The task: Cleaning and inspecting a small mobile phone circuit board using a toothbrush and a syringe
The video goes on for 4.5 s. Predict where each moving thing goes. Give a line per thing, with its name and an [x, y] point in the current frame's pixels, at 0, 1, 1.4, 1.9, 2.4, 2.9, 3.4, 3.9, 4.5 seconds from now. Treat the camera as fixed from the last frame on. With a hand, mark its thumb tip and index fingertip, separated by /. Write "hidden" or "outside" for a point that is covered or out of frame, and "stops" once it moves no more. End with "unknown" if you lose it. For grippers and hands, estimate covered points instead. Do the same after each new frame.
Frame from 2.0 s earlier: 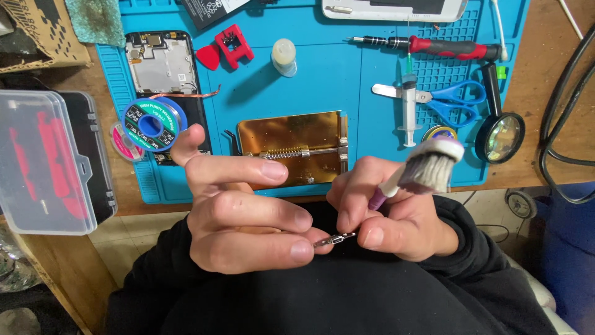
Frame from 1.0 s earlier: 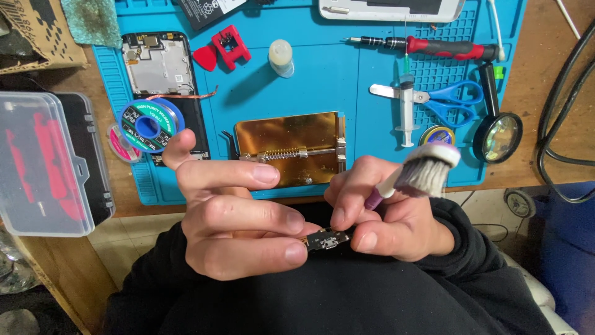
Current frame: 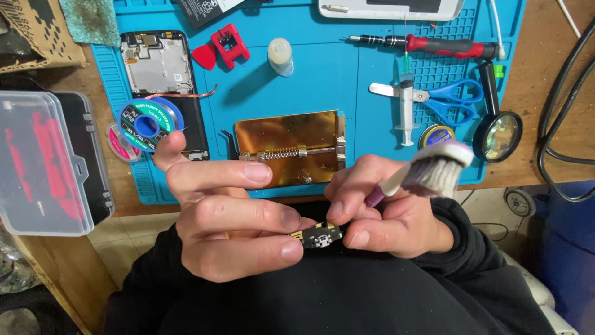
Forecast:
small black circuit board: [319, 236] [320, 236] [319, 236] [321, 227] [308, 202] [351, 72] [321, 88] stops
purple and white toothbrush: [392, 183] [403, 191] [402, 191] [401, 180] [362, 171] [395, 67] [375, 79] [438, 142] [407, 147]
left hand: [300, 218]/[294, 243] [310, 207]/[291, 242] [309, 208]/[292, 244] [288, 232]/[297, 248] [275, 232]/[279, 235] [209, 224]/[206, 217] [195, 261]/[210, 225] [218, 268]/[214, 237] [187, 152]/[108, 108]
right hand: [348, 236]/[338, 214] [348, 238]/[347, 220] [344, 234]/[346, 221] [353, 229]/[351, 209] [328, 204]/[336, 197] [374, 87]/[389, 97] [363, 88]/[366, 91] [426, 139]/[434, 125] [405, 153]/[418, 141]

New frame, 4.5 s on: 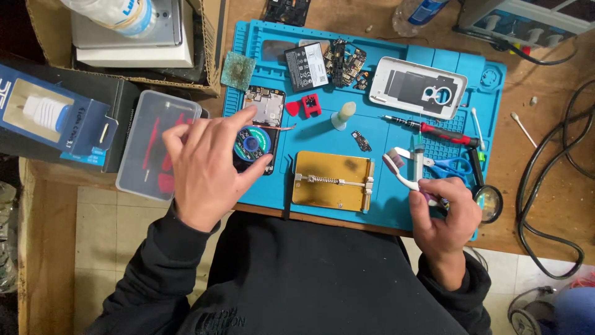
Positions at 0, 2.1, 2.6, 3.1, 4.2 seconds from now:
purple and white toothbrush: [418, 188] [426, 178] [423, 182] [459, 186] [402, 188]
blue solder wire spool: [251, 143] hidden [250, 27] stops
right hand: [417, 191]/[426, 185] [437, 187]/[428, 178] [417, 182]/[435, 183] [454, 185]/[441, 173] [398, 198]/[413, 192]

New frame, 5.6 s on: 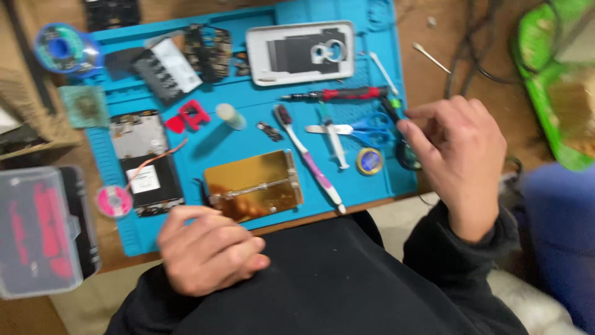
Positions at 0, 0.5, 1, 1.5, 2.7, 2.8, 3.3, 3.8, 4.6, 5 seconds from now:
small black circuit board: [270, 131] [270, 131] [270, 131] [270, 131] [270, 131] [270, 131] [270, 131] [270, 131] [268, 130] [292, 106]
black curved tweezers: [205, 194] [205, 194] [205, 194] [205, 194] [248, 197] [255, 189] [321, 133] [320, 129] [319, 135] [350, 110]
left hand: [268, 262]/[256, 247] [262, 257]/[246, 241] [171, 187]/[188, 181] [173, 201]/[182, 207] [218, 200]/[193, 197] [223, 196]/[204, 193] [233, 194]/[225, 178] [240, 192]/[240, 187] [246, 190]/[246, 190] [248, 190]/[249, 191]
right hand: [401, 122]/[411, 121] [387, 119]/[404, 123] [347, 130]/[361, 134] [283, 167]/[300, 161] [282, 193]/[289, 189] [290, 187]/[295, 183] [338, 131]/[345, 135] [335, 127]/[347, 132] [332, 131]/[343, 140] [364, 104]/[371, 119]

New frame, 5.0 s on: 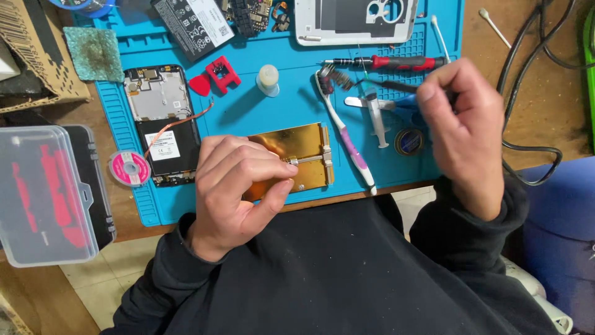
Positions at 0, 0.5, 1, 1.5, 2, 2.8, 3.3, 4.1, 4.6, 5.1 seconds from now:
small black circuit board: [338, 77] [355, 22] [350, 23] stops
black curved tweezers: [404, 87] [417, 40] [465, 30] [476, 117] [458, 138] [322, 166] [328, 167] [337, 168] [339, 170] [332, 168]
left hand: [291, 174]/[291, 175] [293, 176]/[292, 178] [292, 176]/[292, 177] [284, 187]/[285, 180] [247, 177]/[237, 164] [254, 160]/[246, 173] [255, 167]/[254, 159] [265, 163]/[243, 173] [269, 159]/[258, 166] [255, 160]/[248, 172]
right hand: [424, 82]/[427, 101] [441, 37]/[442, 59] [491, 39]/[490, 63] [504, 115]/[505, 106] [444, 131]/[435, 138] [297, 162]/[300, 158] [301, 159]/[307, 158] [307, 156]/[315, 157] [309, 167]/[317, 151] [298, 160]/[306, 158]

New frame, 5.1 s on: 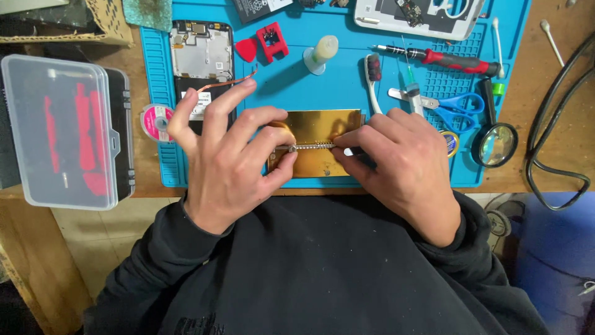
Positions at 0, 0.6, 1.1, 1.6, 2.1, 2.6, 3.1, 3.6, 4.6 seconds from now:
black curved tweezers: [363, 157] [306, 158] [296, 152] [292, 152] [422, 155] [412, 164] [385, 178] [375, 180] [381, 122]
gold circuit board holder with spring clamp: [314, 144] [304, 145] [300, 146] [302, 145] [316, 145] [323, 145] [338, 146] [330, 146] [324, 150]
left hand: [290, 136]/[281, 146] [288, 137]/[274, 144] [263, 150]/[259, 148] [264, 147]/[256, 155] [292, 143]/[284, 138] [321, 152]/[309, 141] [355, 144]/[345, 140] [330, 145]/[309, 145] [327, 203]/[332, 191]
right hand: [331, 143]/[340, 142] [297, 144]/[294, 143] [293, 140]/[307, 144] [279, 141]/[309, 144] [374, 136]/[392, 121] [374, 173]/[401, 158] [354, 174]/[389, 171] [357, 170]/[383, 170] [359, 113]/[378, 116]

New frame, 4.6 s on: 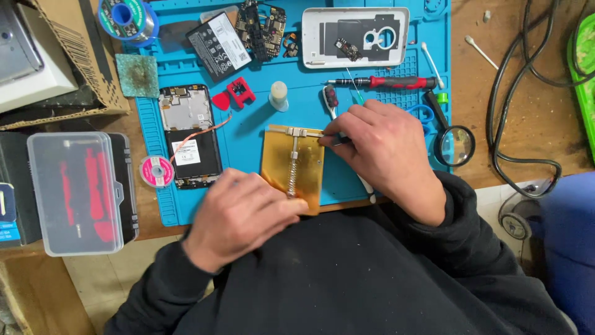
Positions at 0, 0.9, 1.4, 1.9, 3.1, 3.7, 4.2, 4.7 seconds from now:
purple and white toothbrush: [333, 110] [345, 147] [351, 140] [305, 149] [280, 152] [282, 152] [286, 156] [287, 158]
black curved tweezers: [342, 140] [366, 151] [385, 168] [348, 169] [317, 161] [317, 160] [321, 163] [323, 172]
left hand: [302, 215]/[306, 204] [312, 220]/[303, 181] [307, 214]/[298, 191] [308, 214]/[292, 184] [304, 209]/[288, 193] [307, 209]/[289, 193] [312, 210]/[287, 177] [312, 209]/[286, 175]
right hand: [323, 135]/[338, 135] [338, 161]/[365, 153] [355, 155]/[368, 155] [317, 157]/[320, 156] [300, 152]/[295, 154] [297, 151]/[296, 154] [312, 154]/[296, 145] [306, 152]/[300, 148]

